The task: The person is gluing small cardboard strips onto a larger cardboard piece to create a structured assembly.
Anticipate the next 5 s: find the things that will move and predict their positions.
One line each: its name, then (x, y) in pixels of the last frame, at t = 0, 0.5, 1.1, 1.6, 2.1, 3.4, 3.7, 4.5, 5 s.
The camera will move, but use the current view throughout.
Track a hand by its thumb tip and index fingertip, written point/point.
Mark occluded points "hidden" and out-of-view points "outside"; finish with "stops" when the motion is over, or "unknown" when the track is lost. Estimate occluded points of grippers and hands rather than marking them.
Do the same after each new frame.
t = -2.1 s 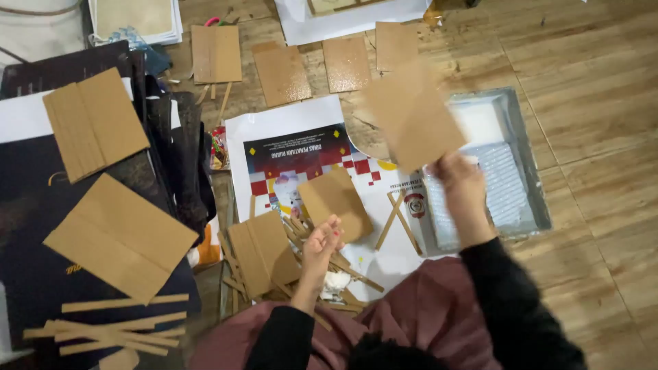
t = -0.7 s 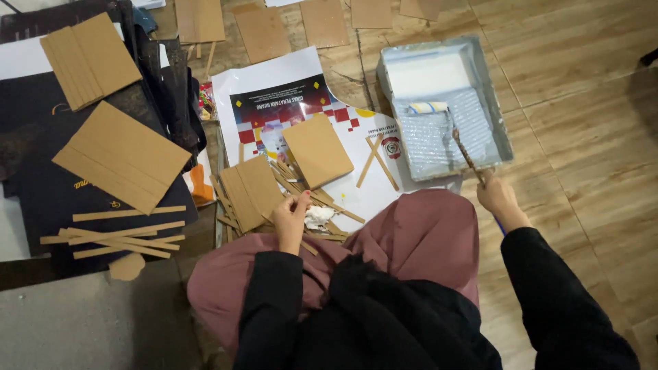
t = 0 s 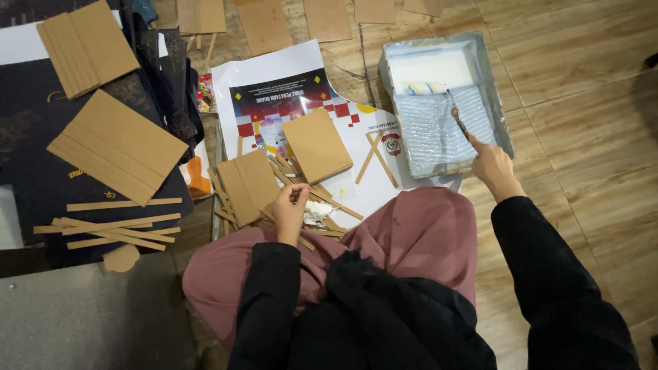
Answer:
paint roller with blue handle: (468, 135) (494, 174) (363, 195) (340, 160) (339, 163) (380, 197) (359, 166) (352, 145) (377, 191)
left hand: (308, 189)/(307, 186) (305, 192)/(302, 189) (310, 185)/(307, 187) (311, 184)/(309, 186) (310, 189)/(310, 190) (291, 181)/(288, 179) (309, 183)/(307, 180) stops
right hand: (480, 157)/(470, 139) (524, 203)/(507, 181) (402, 229)/(382, 203) (373, 197)/(356, 170) (375, 199)/(356, 173) (417, 243)/(402, 216) (390, 205)/(375, 179) (381, 183)/(367, 160) (405, 229)/(393, 203)

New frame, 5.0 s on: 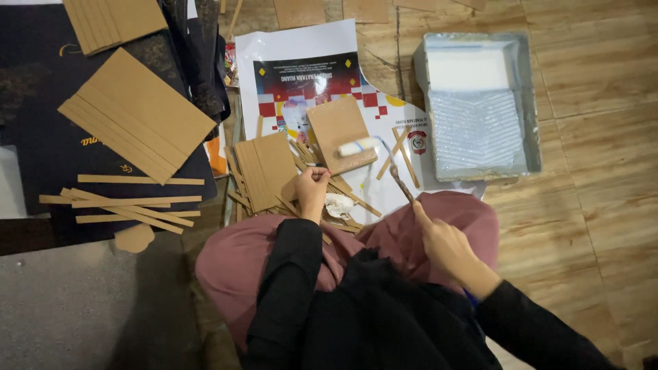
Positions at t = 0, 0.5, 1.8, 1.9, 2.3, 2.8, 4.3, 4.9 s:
paint roller with blue handle: (405, 191) (404, 191) (387, 193) (396, 203) (502, 165) stops
small brown cardboard rectangle: (341, 134) (341, 134) (341, 134) (341, 134) (341, 134) (341, 134) (341, 126) (343, 112)
left hand: (328, 173)/(326, 171) (328, 172)/(326, 170) (268, 167)/(277, 159) (270, 167)/(278, 159) (307, 161)/(313, 161) (317, 159)/(319, 157) (320, 151)/(318, 148) (326, 132)/(327, 123)
right hand: (427, 233)/(417, 204) (428, 240)/(417, 208) (417, 242)/(400, 209) (424, 260)/(412, 220) (522, 210)/(524, 187) (470, 170)/(469, 160) (380, 145)/(379, 144) (384, 144)/(381, 144)

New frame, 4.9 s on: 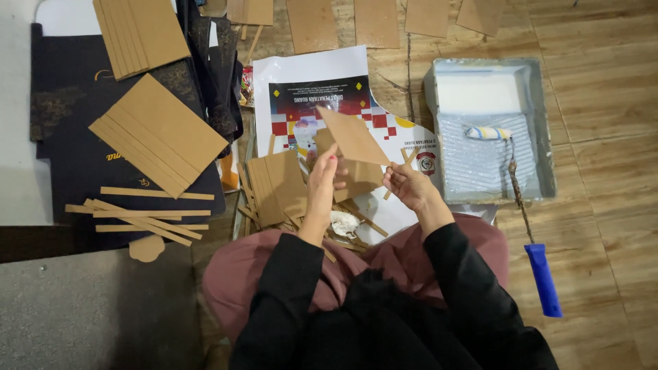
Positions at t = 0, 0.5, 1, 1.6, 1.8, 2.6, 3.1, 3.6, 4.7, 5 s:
paint roller with blue handle: (517, 191) (517, 191) (517, 191) (517, 191) (517, 191) (517, 197) (519, 163) (521, 185) (394, 179) (407, 209)
small brown cardboard rectangle: (353, 137) (358, 152) (366, 134) (284, 84) stops
left hand: (333, 157)/(335, 148) (328, 174)/(334, 171) (318, 183)/(337, 182) (319, 179)/(341, 183) (328, 183)/(340, 185) (345, 198)/(335, 181) (344, 195)/(339, 181) (343, 195)/(339, 184) (344, 196)/(336, 190) (343, 195)/(335, 191)
right hand: (393, 168)/(389, 167) (392, 177)/(392, 177) (400, 155)/(400, 152) (333, 102)/(333, 98) (367, 114)/(368, 107) (519, 236)/(529, 219) (528, 202)/(524, 178) (528, 230)/(526, 204) (411, 223)/(403, 194) (429, 260)/(419, 226)

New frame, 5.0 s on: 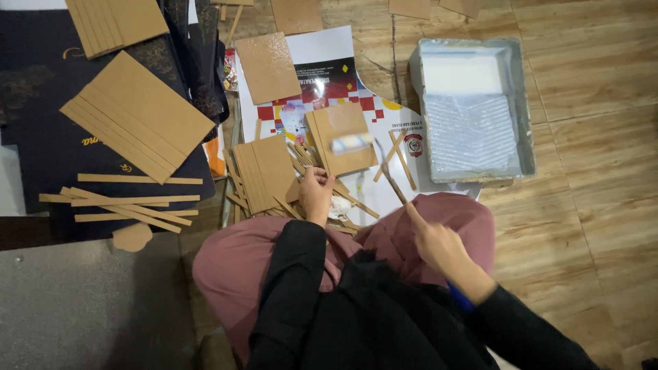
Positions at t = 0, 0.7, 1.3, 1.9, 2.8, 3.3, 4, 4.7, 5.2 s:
paint roller with blue handle: (396, 188) (397, 183) (369, 161) (384, 198) (406, 218) (401, 194) (495, 152) (485, 154) (485, 154)
left hand: (332, 178)/(323, 174) (332, 178)/(323, 175) (331, 178)/(323, 177) (295, 174)/(288, 168) (295, 174)/(289, 169) (292, 175)/(287, 170) (317, 173)/(317, 166) (318, 179)/(320, 168) (327, 189)/(327, 171)
right hand: (419, 235)/(408, 204) (420, 227)/(409, 198) (394, 207)/(381, 176) (413, 251)/(401, 219) (433, 273)/(422, 239) (425, 245)/(416, 214) (511, 186)/(512, 170) (526, 211)/(526, 203) (380, 166)/(377, 163)

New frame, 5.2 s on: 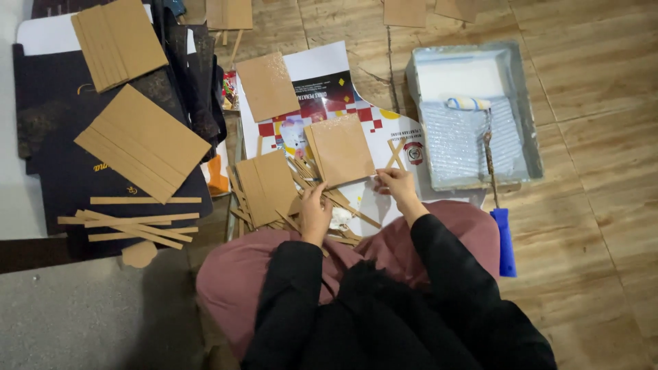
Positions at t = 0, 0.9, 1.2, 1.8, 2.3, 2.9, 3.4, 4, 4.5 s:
paint roller with blue handle: (490, 162) (490, 162) (490, 162) (490, 164) (502, 159) (503, 161) (467, 183) (390, 190) (400, 205)
small brown cardboard rectangle: (342, 150) (361, 35) (350, 15) stops
left hand: (327, 200)/(327, 183) (321, 185)/(317, 167) (319, 183)/(316, 166) (328, 186)/(325, 183) (322, 194)/(322, 198) (327, 199)/(325, 198) (328, 197)/(328, 198) (329, 191)/(331, 195) (329, 190)/(331, 195)
right hand: (380, 175)/(378, 173) (400, 55)/(398, 58) (417, 42)/(424, 39) (488, 203)/(507, 191) (517, 194)/(519, 185) (530, 204)/(518, 180) (485, 231)/(479, 208) (413, 233)/(395, 204) (416, 255)/(402, 220)

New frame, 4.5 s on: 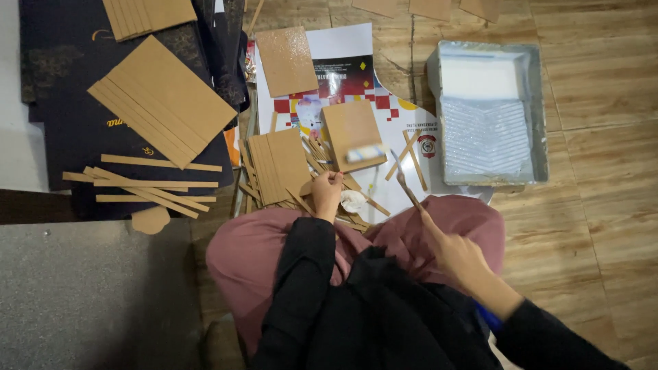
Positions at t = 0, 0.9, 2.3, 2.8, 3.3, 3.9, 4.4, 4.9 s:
paint roller with blue handle: (411, 196) (398, 181) (425, 209) (401, 146) (445, 205) (502, 174) (522, 180) (524, 168)
left hand: (340, 175)/(341, 180) (339, 176)/(341, 179) (292, 174)/(290, 168) (294, 174)/(292, 169) (295, 172)/(295, 168) (339, 171)/(339, 167) (339, 169)/(338, 164) (336, 170)/(333, 164)
right hand: (431, 244)/(419, 210) (425, 228)/(409, 196) (448, 258)/(435, 226) (416, 184)/(404, 159) (471, 256)/(460, 223) (516, 213)/(514, 193) (525, 218)/(523, 202) (500, 187)/(503, 171)

